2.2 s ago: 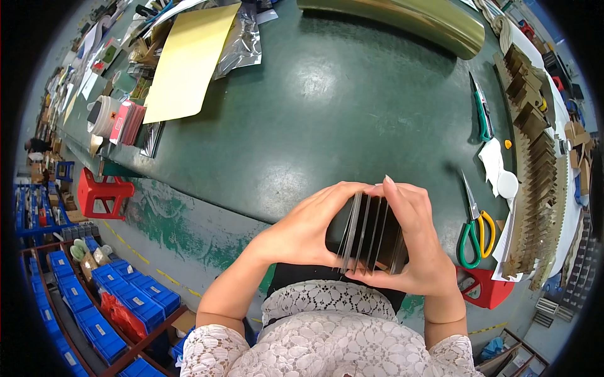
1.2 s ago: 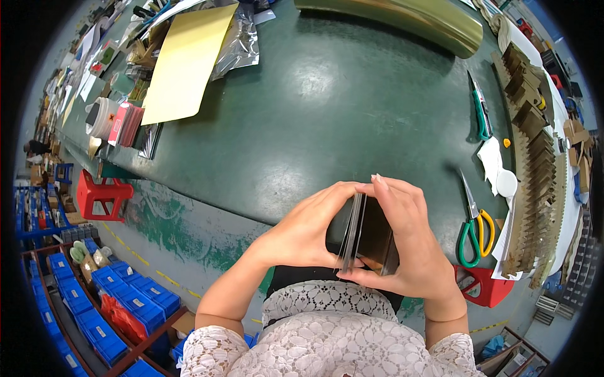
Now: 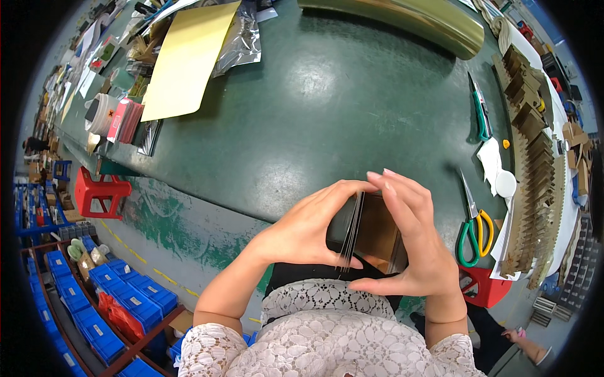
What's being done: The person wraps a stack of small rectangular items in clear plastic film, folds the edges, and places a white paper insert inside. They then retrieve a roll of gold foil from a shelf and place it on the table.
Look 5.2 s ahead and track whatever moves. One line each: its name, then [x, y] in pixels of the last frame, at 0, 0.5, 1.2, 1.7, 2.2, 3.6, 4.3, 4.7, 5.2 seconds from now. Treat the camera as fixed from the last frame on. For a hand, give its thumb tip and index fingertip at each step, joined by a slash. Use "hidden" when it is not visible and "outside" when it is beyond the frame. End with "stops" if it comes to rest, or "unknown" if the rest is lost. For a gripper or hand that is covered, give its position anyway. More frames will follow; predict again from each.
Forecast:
stack of gold metal plates: [366, 233] [368, 233] [328, 236] [316, 228] [326, 195] [408, 201] [394, 206] [394, 213] [406, 213]
left hand: [357, 265]/[370, 187] [352, 264]/[371, 187] [353, 240]/[363, 174] [353, 236]/[355, 161] [341, 233]/[340, 156] [373, 234]/[397, 134] [394, 186]/[399, 179] [384, 182]/[396, 184] [388, 179]/[390, 191]
right hand: [355, 273]/[376, 184] [358, 264]/[371, 184] [320, 271]/[348, 172] [306, 251]/[349, 174] [368, 281]/[432, 241] [413, 223]/[428, 200] [424, 215]/[421, 187] [426, 220]/[425, 191] [395, 233]/[411, 202]

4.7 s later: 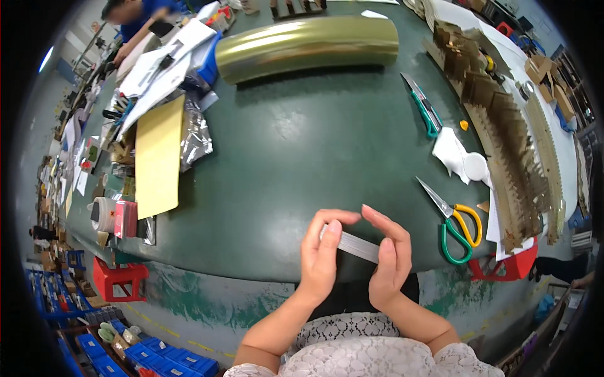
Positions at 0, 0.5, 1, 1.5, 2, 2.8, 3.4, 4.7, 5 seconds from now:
stack of gold metal plates: [354, 246] [372, 239] [369, 231] [381, 223] [375, 242] [371, 246] [371, 237] [361, 246] [362, 246]
clear plastic bag: hidden hidden hidden hidden hidden [189, 49] [320, 181] [335, 179] [323, 155]
left hand: [334, 223]/[351, 219] [342, 218]/[351, 225] [349, 240]/[344, 221] [187, 208]/[166, 175] [203, 63]/[203, 64] [172, 39]/[169, 39] [319, 210]/[319, 204] [323, 198]/[326, 196] [312, 172]/[316, 167]
right hand: [388, 241]/[377, 216] [372, 259]/[374, 228] [377, 252]/[379, 231] [400, 234]/[388, 224] [392, 258]/[385, 245] [385, 260]/[376, 252] [387, 250]/[374, 241] [377, 258]/[364, 250] [377, 258]/[364, 250]

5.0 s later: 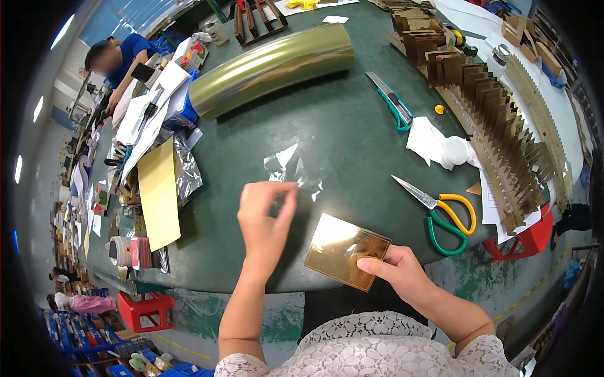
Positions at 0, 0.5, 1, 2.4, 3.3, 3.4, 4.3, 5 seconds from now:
stack of gold metal plates: [346, 252] [350, 253] [347, 253] [357, 244] [355, 264] [354, 265] [357, 263] [328, 241]
clear plastic bag: [294, 172] [334, 195] [333, 192] [331, 224] [364, 265] [362, 267] [360, 261] [333, 240]
left hand: [287, 190]/[290, 185] [323, 229]/[331, 216] [325, 224]/[315, 194] [329, 245]/[336, 229] [339, 275]/[343, 248] [339, 276]/[342, 247] [330, 272]/[337, 252] [326, 239]/[317, 227]
right hand: [361, 261]/[351, 255] [361, 263]/[350, 255] [361, 264]/[352, 254] [371, 258]/[364, 245] [371, 269]/[356, 232] [373, 277]/[355, 246] [374, 263]/[360, 245] [384, 258]/[391, 224]

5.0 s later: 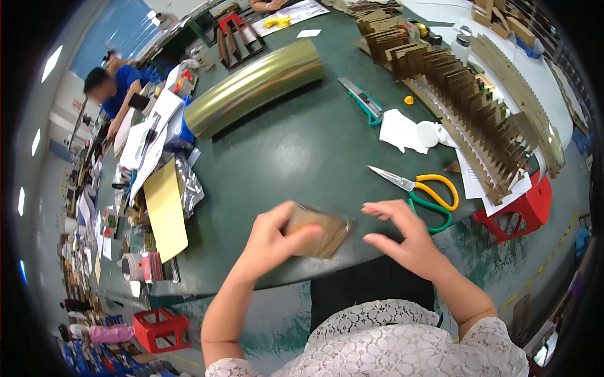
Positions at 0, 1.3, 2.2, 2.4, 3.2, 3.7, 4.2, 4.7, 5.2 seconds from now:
stack of gold metal plates: [316, 232] [321, 255] [321, 253] [322, 254] [327, 263] [321, 253] [324, 253] [323, 249] [326, 254]
clear plastic bag: [320, 230] [323, 253] [322, 251] [323, 252] [336, 257] [328, 251] [330, 251] [327, 247] [329, 253]
tape dispenser with yellow tape: [421, 31] [421, 31] [421, 31] [421, 31] [422, 34] [422, 31] [338, 65] [306, 144] [306, 144]
left hand: [314, 230]/[305, 221] [309, 266]/[302, 253] [296, 250]/[284, 254] [295, 248]/[279, 246] [300, 260]/[282, 248] [297, 259]/[283, 256] [300, 245]/[285, 237] [301, 246]/[292, 232] [322, 266]/[298, 229]
right hand: [368, 241]/[369, 208] [353, 260]/[340, 242] [353, 248]/[362, 242] [349, 248]/[364, 245] [433, 37]/[445, 25] [424, 26]/[433, 19] [362, 62]/[364, 31] [344, 234]/[334, 176] [356, 266]/[340, 220]

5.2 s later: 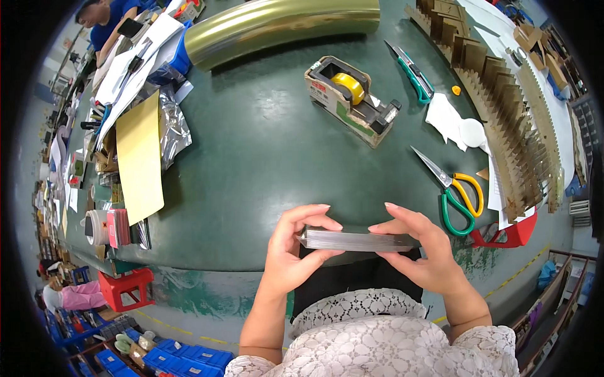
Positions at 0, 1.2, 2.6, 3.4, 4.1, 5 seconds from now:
stack of gold metal plates: [353, 241] [350, 240] [348, 247] [343, 250] [343, 261] [344, 254]
clear plastic bag: [357, 241] [355, 240] [350, 243] stops
left hand: [341, 253]/[324, 206] [343, 262]/[330, 222] [332, 258]/[322, 227] [328, 259]/[318, 228] [326, 270]/[321, 243] [333, 262]/[322, 231]
right hand: [382, 259]/[384, 206] [403, 250]/[410, 231] [383, 254]/[378, 228] [380, 255]/[375, 230] [380, 262]/[375, 239] [393, 252]/[381, 236]

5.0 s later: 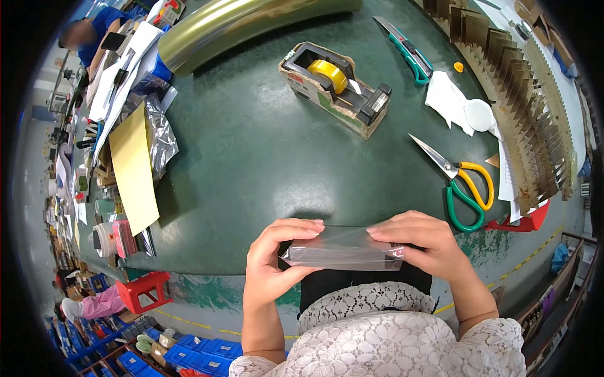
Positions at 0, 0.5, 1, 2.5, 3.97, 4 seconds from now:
stack of gold metal plates: [338, 257] [338, 255] [334, 252] [350, 244] [342, 256] [343, 256]
clear plastic bag: [342, 249] [343, 248] [345, 244] [355, 242] [352, 249] [352, 248]
left hand: [327, 266]/[312, 235] [326, 264]/[313, 239] [321, 260]/[308, 239] [327, 255]/[326, 233] [328, 264]/[321, 245] [328, 263]/[321, 245]
right hand: [392, 252]/[377, 237] [400, 242]/[395, 234] [407, 240]/[403, 232] [413, 234]/[418, 231] [406, 214]/[391, 190] [405, 214]/[391, 191]

